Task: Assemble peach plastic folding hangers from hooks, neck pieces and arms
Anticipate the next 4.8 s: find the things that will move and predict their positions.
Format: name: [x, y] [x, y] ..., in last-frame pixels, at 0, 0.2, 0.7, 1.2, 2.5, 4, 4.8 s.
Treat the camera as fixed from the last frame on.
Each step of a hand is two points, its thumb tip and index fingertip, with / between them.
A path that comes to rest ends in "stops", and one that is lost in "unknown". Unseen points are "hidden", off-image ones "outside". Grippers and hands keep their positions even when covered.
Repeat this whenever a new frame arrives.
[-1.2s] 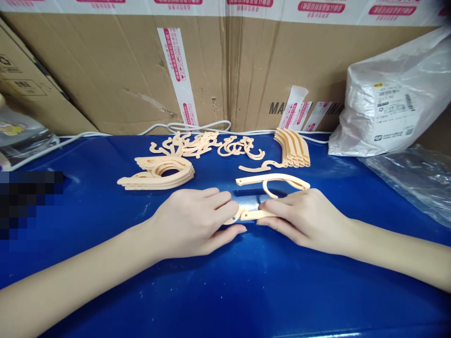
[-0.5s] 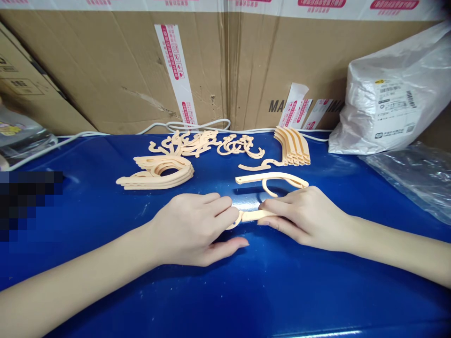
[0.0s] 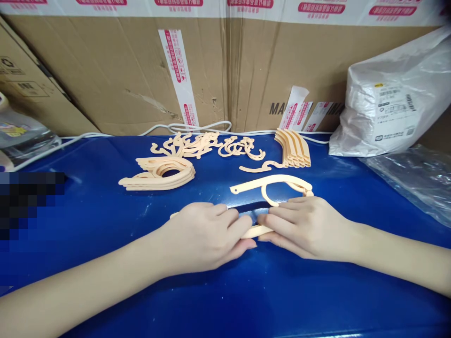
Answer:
peach plastic folding hanger: [262, 228] [265, 225] [269, 229] [264, 212] [263, 217] [265, 215] [257, 206]
left hand: [255, 240]/[235, 231] [251, 240]/[231, 237] [238, 245]/[224, 241] [225, 203]/[240, 204] [241, 227]/[245, 206] [234, 221]/[249, 212] [226, 197]/[229, 191]
right hand: [263, 236]/[268, 227] [271, 229]/[267, 213] [277, 193]/[264, 193] [278, 175]/[268, 175] [274, 183]/[274, 185] [271, 190]/[272, 186] [269, 205]/[265, 201]

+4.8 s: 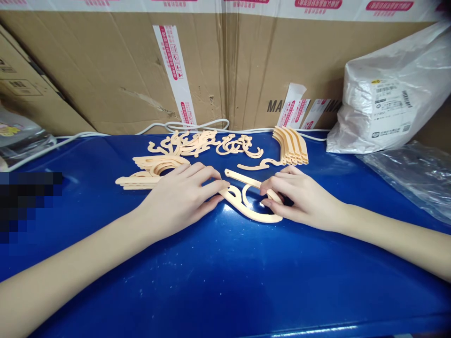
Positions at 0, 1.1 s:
peach plastic folding hanger: [254, 203] [238, 216]
left hand: [222, 195]/[225, 189] [233, 202]/[219, 202]
right hand: [265, 202]/[261, 198] [262, 241]/[242, 230]

